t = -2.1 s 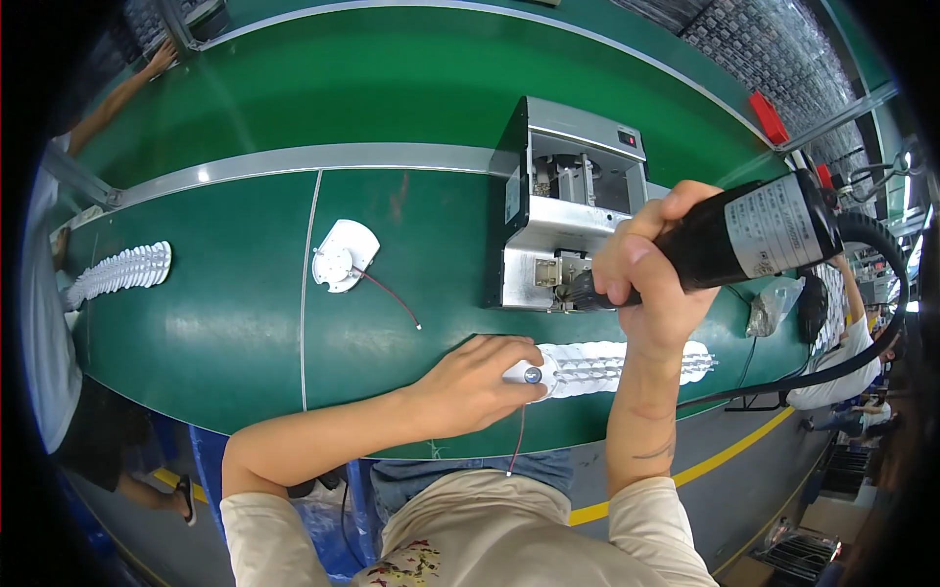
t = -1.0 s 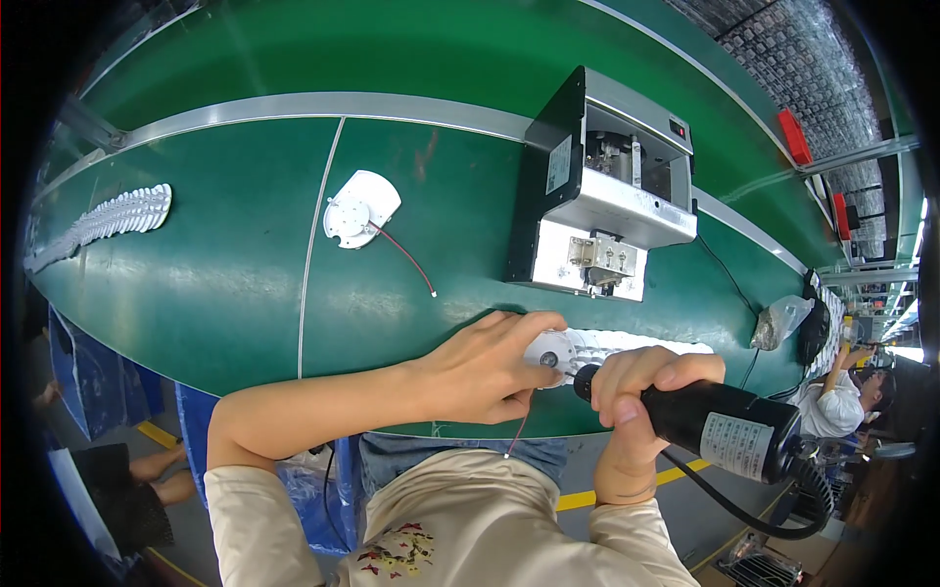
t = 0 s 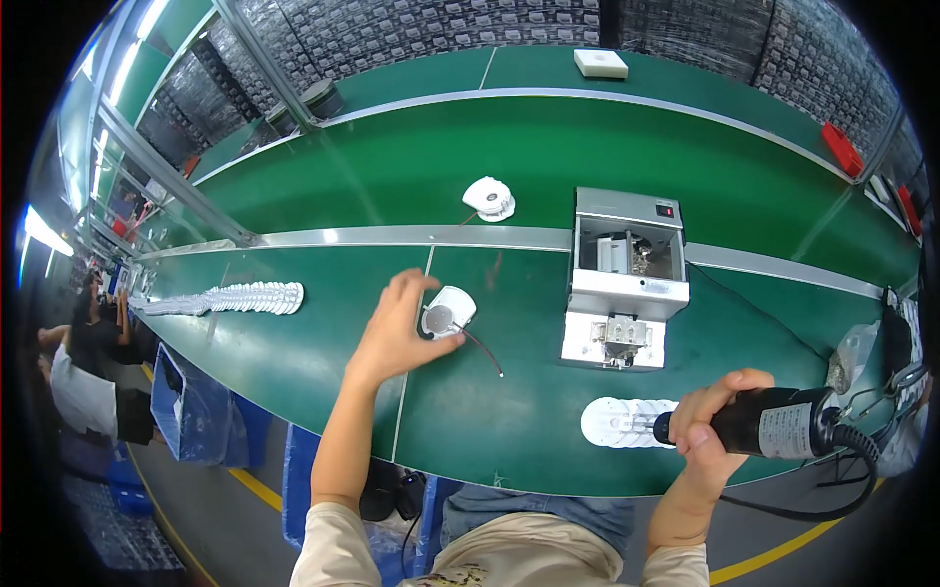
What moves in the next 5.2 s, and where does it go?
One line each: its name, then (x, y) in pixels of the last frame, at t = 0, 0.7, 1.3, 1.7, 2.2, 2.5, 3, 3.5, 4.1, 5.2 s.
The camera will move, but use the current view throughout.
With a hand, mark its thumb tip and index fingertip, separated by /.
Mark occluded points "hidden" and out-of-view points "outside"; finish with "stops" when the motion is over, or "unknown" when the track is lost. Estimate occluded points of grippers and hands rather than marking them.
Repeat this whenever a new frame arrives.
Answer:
black electric screwdriver: (746, 423) (742, 430) (754, 430) (755, 430) (749, 357) (726, 304) (706, 337) (676, 394) (715, 365) (672, 413)
white plastic housing with wire: (448, 313) (469, 380) (600, 420) (600, 421) (596, 423) (581, 423) (586, 424) (591, 427) (596, 427) (606, 430)
left hand: (452, 332)/(438, 285) (470, 404)/(488, 356) (588, 449)/(604, 440) (586, 449)/(603, 441) (581, 449)/(596, 442) (568, 448)/(583, 441) stops
right hand: (690, 426)/(734, 373) (676, 437)/(719, 384) (684, 440)/(730, 385) (687, 434)/(733, 383) (704, 363)/(749, 270) (667, 296)/(704, 243) (657, 335)/(691, 282) (621, 399)/(663, 361) (694, 360)/(739, 284) (628, 420)/(666, 370)

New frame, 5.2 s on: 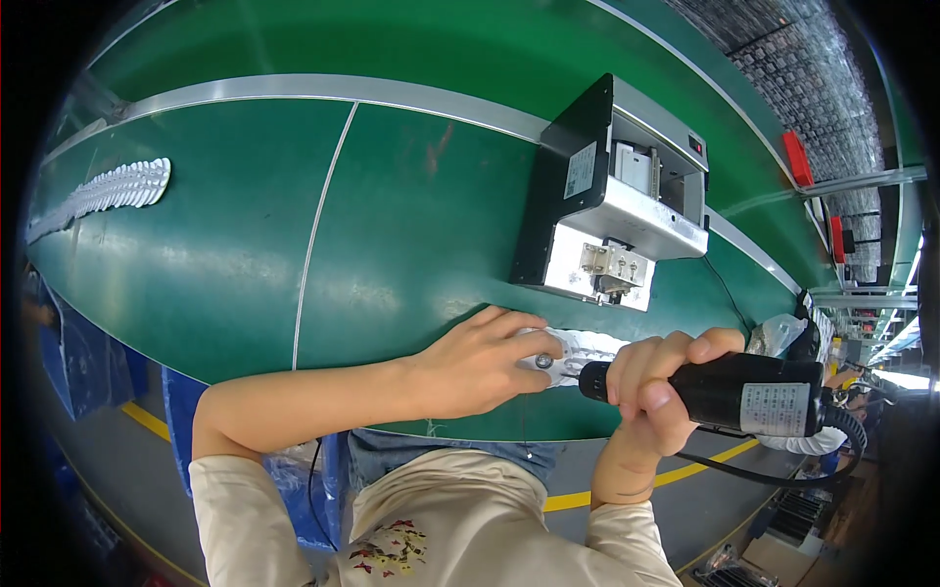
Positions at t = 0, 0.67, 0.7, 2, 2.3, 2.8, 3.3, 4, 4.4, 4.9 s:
black electric screwdriver: (708, 390) (694, 407) (704, 409) (769, 400) (807, 323) (840, 323) (855, 322) (843, 369) (822, 394) (834, 340)
white plastic housing with wire: (612, 92) (612, 92) (612, 92) (612, 92) (612, 92) (674, 154) (737, 156) stops
white plastic housing with wire: (540, 358) (534, 351) (535, 349) (441, 60) stops
left hand: (522, 390)/(537, 383) (515, 391)/(537, 380) (515, 388)/(537, 377) (451, 372)/(450, 307) (592, 124)/(577, 121) (656, 203)/(641, 177) (614, 5)/outside (350, 114)/(342, 138) (401, 126)/(378, 148) (383, 120)/(365, 149)
right hand: (650, 387)/(702, 337) (625, 413)/(683, 369) (634, 415)/(693, 362) (738, 425)/(792, 349) (792, 311)/(813, 273) (831, 302)/(849, 275) (859, 318)/(855, 297) (855, 371)/(871, 317) (863, 428)/(877, 353) (835, 346)/(858, 289)

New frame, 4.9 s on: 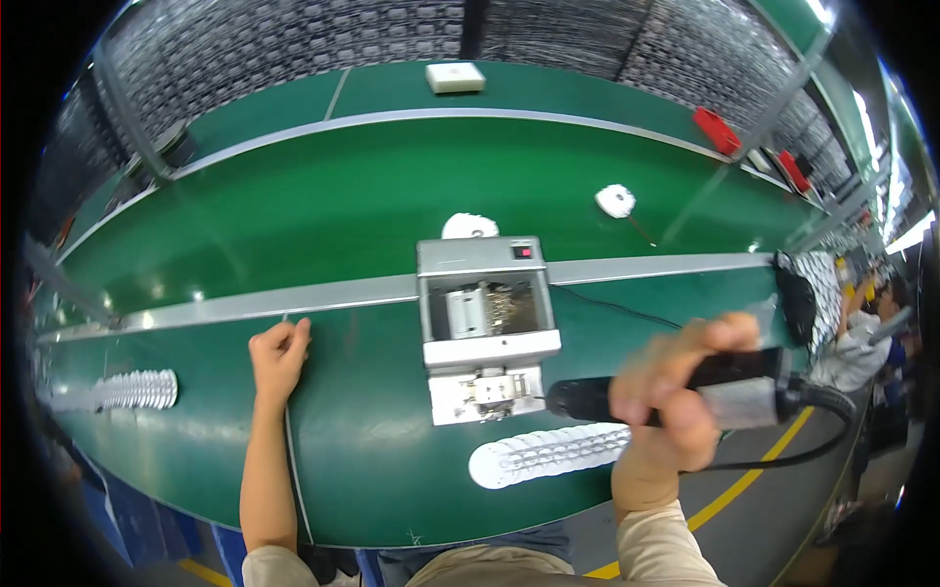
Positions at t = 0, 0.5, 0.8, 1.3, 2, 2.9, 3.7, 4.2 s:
black electric screwdriver: (683, 393) (642, 358) (631, 355) (621, 355) (626, 368) (633, 364) (720, 508) (724, 527)
right hand: (678, 404)/(717, 307) (558, 381)/(601, 296) (552, 378)/(583, 309) (548, 374)/(576, 320) (551, 391)/(576, 337) (543, 381)/(580, 326) (788, 524)/(648, 548) (759, 547)/(615, 574)

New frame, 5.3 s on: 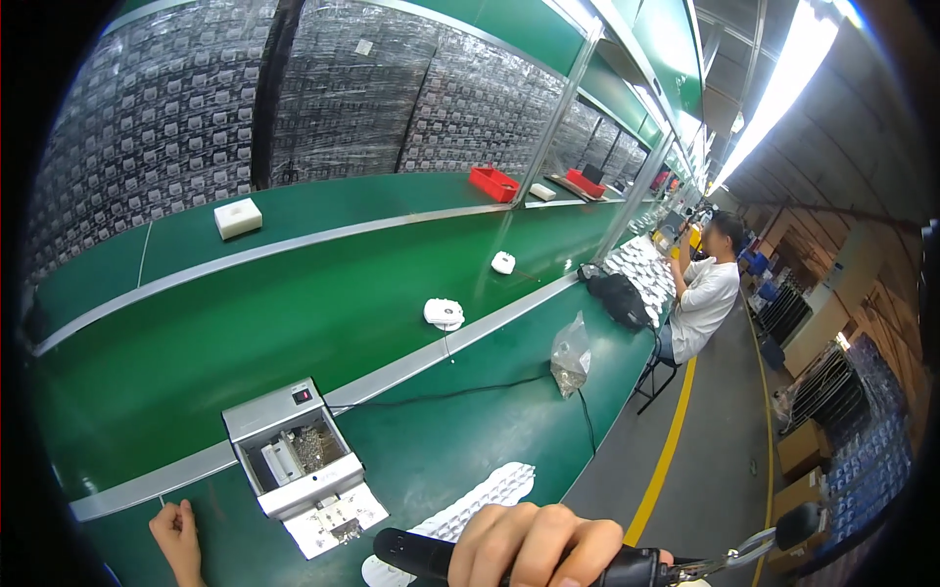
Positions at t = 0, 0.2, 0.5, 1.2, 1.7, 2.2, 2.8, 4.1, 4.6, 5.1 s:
black electric screwdriver: (521, 568) (526, 568) (519, 581) (486, 568) (528, 571) (456, 443) (403, 452) (473, 463) (473, 455) (501, 478)
left hand: (181, 503)/(182, 528) (179, 501)/(182, 527) (184, 506)/(182, 513) (185, 505)/(182, 515) (182, 499)/(182, 524) (191, 500)/(190, 521) (197, 499)/(198, 514) stops
right hand: (649, 583)/outside outside (586, 579)/outside outside/(437, 569) outside (528, 431)/(447, 402) (388, 490)/(378, 424) (506, 436)/(507, 415) (497, 429)/(485, 377) unknown

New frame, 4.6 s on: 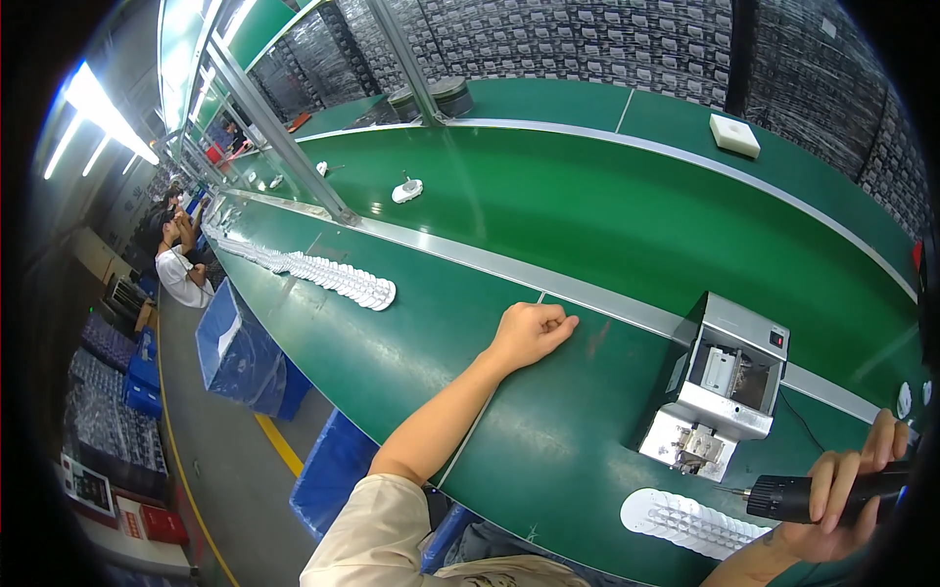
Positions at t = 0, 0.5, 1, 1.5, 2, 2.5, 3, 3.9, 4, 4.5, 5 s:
black electric screwdriver: (837, 499) (832, 533) (822, 568) (846, 534) (841, 489) (837, 549) (830, 560) (847, 497) (847, 479) (848, 473) (853, 478)
white plastic housing with wire: (407, 191) (407, 191) (407, 191) (407, 191) (407, 191) (407, 191) (407, 191) (407, 191) (407, 191) (407, 191) (556, 221)
left hand: (572, 320)/(554, 331) (571, 320)/(554, 330) (574, 322)/(558, 330) (567, 319)/(551, 328) (566, 319)/(551, 329) (565, 320)/(549, 328) (566, 319)/(549, 328) (564, 320)/(549, 328) (564, 320)/(548, 328) (562, 318)/(546, 326) (547, 231)/(539, 206)

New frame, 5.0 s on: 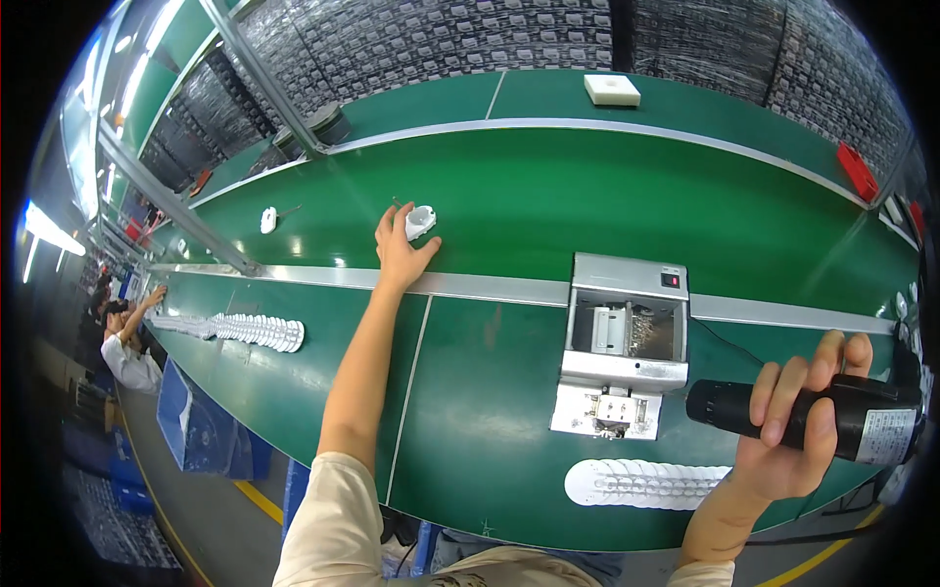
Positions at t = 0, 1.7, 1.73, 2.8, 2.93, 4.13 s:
black electric screwdriver: (805, 415) (793, 444) (794, 443) (763, 459) (755, 462) (681, 452)
white plastic housing with wire: (419, 223) (597, 489) (597, 488) (587, 486) (589, 483) (558, 477)
left hand: (428, 232)/(413, 210) (562, 503)/(579, 495) (562, 503)/(579, 496) (578, 505)/(590, 498) (583, 499)/(592, 494) (570, 502)/(581, 495)
right hand: (825, 412)/(852, 330) (712, 444)/(762, 395) (713, 443)/(763, 395) (762, 473)/(774, 405) (762, 479)/(770, 408) (659, 443)/(695, 402)

